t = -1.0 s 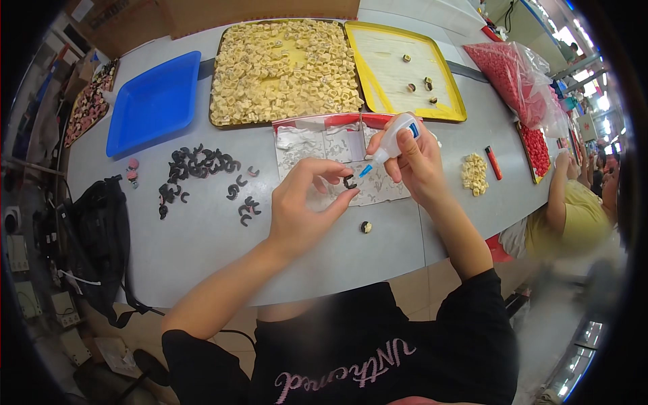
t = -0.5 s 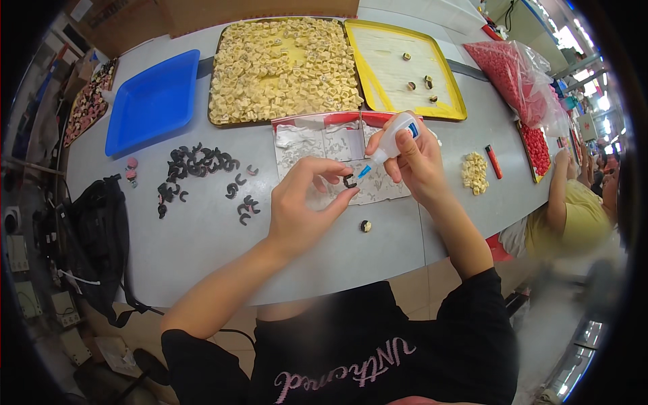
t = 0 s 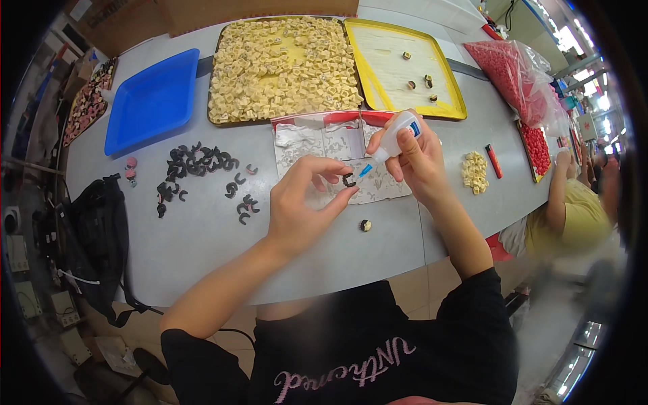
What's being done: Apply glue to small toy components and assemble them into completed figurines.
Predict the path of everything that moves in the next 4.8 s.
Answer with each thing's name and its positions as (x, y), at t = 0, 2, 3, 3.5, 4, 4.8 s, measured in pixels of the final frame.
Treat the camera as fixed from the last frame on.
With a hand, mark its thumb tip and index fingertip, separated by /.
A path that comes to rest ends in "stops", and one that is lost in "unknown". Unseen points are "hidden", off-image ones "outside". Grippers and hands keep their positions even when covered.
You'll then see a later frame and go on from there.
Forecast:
white glue bottle with blue nozzle: (396, 137) (399, 137) (401, 135) (418, 118) (362, 175) (360, 184)
black C-shaped toy hair piece: (348, 180) (350, 183) (350, 182) (332, 168) (317, 160) (328, 162)
left hand: (351, 190)/(340, 167) (353, 192)/(338, 166) (354, 191)/(338, 167) (335, 176)/(313, 156) (320, 173)/(297, 157) (329, 173)/(309, 156)
right hand: (404, 126)/(386, 129) (407, 127)/(391, 130) (410, 125)/(396, 128) (432, 115)/(412, 111) (352, 190)/(359, 170) (461, 157)/(477, 152)

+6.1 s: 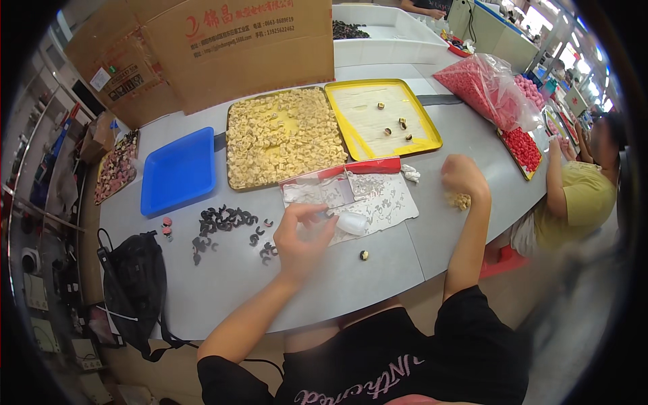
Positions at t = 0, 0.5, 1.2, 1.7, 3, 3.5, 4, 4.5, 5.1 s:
black C-shaped toy hair piece: (330, 213) (335, 217) (338, 220) (340, 220) (341, 218) (338, 219) (348, 225) (355, 235) (359, 241)
cream toy face piece: hidden (414, 139) (360, 198) (361, 206) (346, 217) (340, 217) (352, 223) (360, 234) (362, 239)
left hand: (332, 220)/(317, 209) (338, 223)/(325, 211) (341, 226)/(329, 212) (343, 227)/(331, 213) (343, 226)/(329, 214) (340, 226)/(331, 215) (347, 229)/(337, 226) (355, 242)/(349, 238) (360, 247)/(350, 239)
right hand: (448, 179)/(448, 172) (419, 145)/(417, 140) (366, 200)/(357, 191) (363, 214)/(358, 201) (356, 221)/(351, 212) (354, 222)/(350, 215) (356, 225)/(352, 219) (362, 242)/(352, 236) (363, 245)/(354, 242)

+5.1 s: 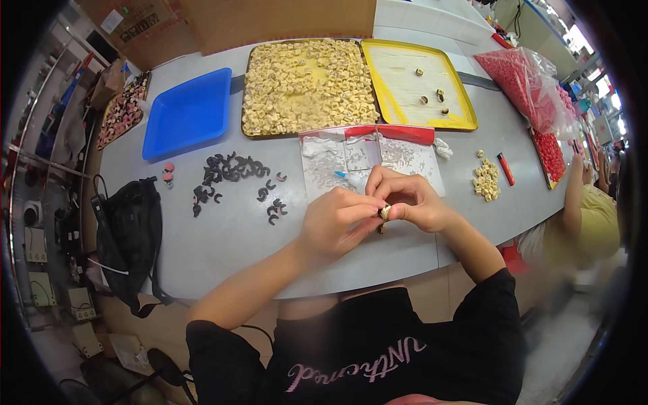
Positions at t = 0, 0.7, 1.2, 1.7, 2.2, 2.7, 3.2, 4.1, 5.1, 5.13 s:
black C-shaped toy hair piece: (382, 213) (383, 228) (386, 232) (384, 234) (374, 200) (378, 202) (379, 203) (382, 203) (379, 216) (379, 217)
cream toy face piece: (386, 212) (387, 227) (390, 232) (387, 233) (376, 198) (380, 200) (381, 201) (384, 201) (383, 215) (383, 215)
left hand: (381, 220)/(374, 209) (383, 238)/(372, 231) (383, 247)/(373, 243) (383, 248)/(356, 246) (373, 208)/(346, 184) (370, 205)/(354, 189) (371, 206)/(351, 191) (375, 208)/(351, 192) (378, 228)/(354, 231) (378, 231)/(355, 233)
right hand: (386, 218)/(376, 213) (391, 235)/(383, 231) (396, 243)/(389, 236) (396, 243)/(388, 237) (381, 207)/(370, 180) (379, 209)/(372, 195) (376, 212)/(370, 194) (374, 210)/(369, 193) (386, 221)/(382, 204) (387, 222)/(383, 205)

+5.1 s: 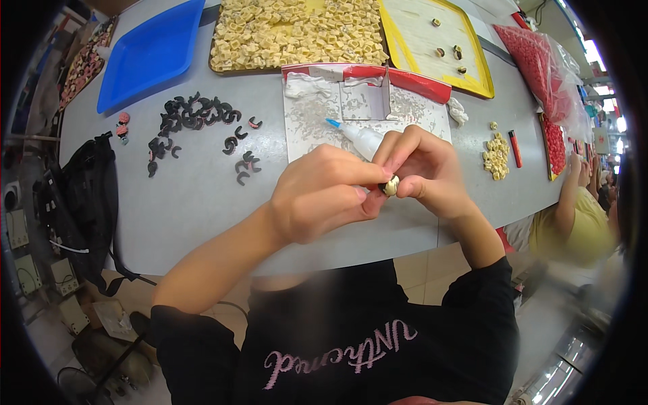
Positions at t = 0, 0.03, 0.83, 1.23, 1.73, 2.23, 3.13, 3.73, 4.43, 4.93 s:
black C-shaped toy hair piece: (386, 186) (386, 187) (381, 184) (386, 197) (389, 193) (376, 187) (372, 190) (372, 190) (372, 190) hidden
cream toy face piece: (392, 185) (391, 186) (388, 183) (390, 196) (392, 192) (378, 188) (375, 190) (375, 190) (375, 190) hidden
figurine with pink hat and teal body: (123, 133) (123, 133) (123, 133) (123, 133) (123, 133) (123, 133) (123, 133) (171, 127) (314, 128) (385, 174)
left hand: (382, 201)/(352, 205) (382, 204)/(353, 207) (389, 201)/(344, 172) (383, 204)/(354, 160) (386, 198)/(361, 163) (370, 203)/(372, 176) (368, 180)/(376, 168) (132, 129)/(127, 121) (287, 111)/(305, 89) (360, 155)/(379, 148)
right hand: (395, 194)/(392, 171) (397, 195)/(393, 172) (399, 194)/(400, 166) (380, 208)/(375, 179) (383, 202)/(385, 179) (423, 138)/(425, 116) (409, 113)/(407, 109) (401, 116)/(402, 111) (403, 142)/(411, 117) (376, 191)/(380, 146)

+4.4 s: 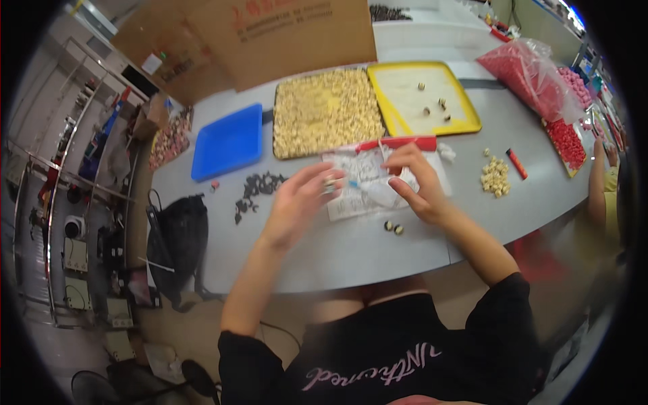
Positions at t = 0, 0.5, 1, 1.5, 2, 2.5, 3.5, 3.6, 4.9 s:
figurine with pink hat and teal body: (331, 185) (379, 212) (385, 223) (385, 225) (384, 227) (389, 230) (392, 241) (392, 241) (388, 235)
left hand: (318, 179)/(329, 166) (363, 198)/(380, 194) (369, 218)/(378, 205) (371, 222)/(382, 206) (370, 221)/(383, 205) (376, 224)/(389, 210) (376, 230)/(392, 214) (376, 231)/(391, 214) (372, 232)/(381, 216)
right hand: (392, 186)/(390, 168) (380, 221)/(370, 189) (379, 238)/(369, 201) (379, 239)/(374, 202) (381, 244)/(374, 200) (386, 252)/(378, 204) (388, 261)/(380, 214) stops

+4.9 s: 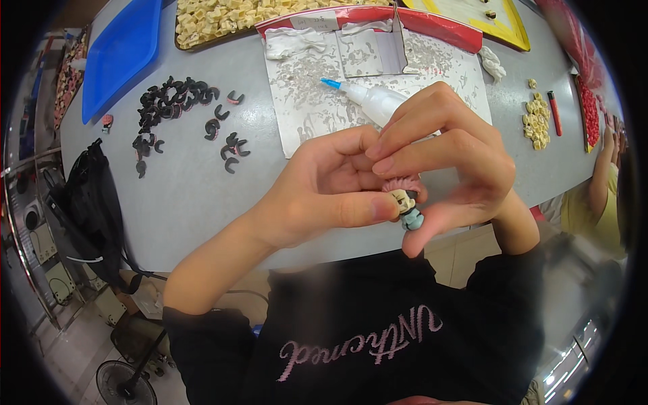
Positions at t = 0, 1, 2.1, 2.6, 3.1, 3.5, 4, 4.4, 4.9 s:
white glue bottle with blue nozzle: (380, 103) hidden (401, 89) (429, 64) (426, 71) (423, 76) (442, 79) (444, 83) (447, 108)
figurine with pink hat and teal body: (405, 204) (368, 142) (244, 48) (273, 43) (305, 52) (338, 65) (341, 78) (343, 83) (342, 95)
left hand: (384, 213)/(401, 170) (362, 155)/(365, 110) (226, 56)/(232, 42) (254, 47)/(268, 30) (283, 51)/(302, 41) (318, 81)/(331, 55) (324, 89)/(354, 56) (323, 99)/(360, 62) (323, 113)/(361, 67)
right hand: (405, 263)/(397, 167) (401, 149)/(412, 84) (394, 110)/(390, 73) (416, 73)/(414, 46) (414, 79)/(410, 53) (417, 90)/(416, 50) (441, 91)/(444, 55) (450, 91)/(443, 57) (467, 118)/(441, 70)

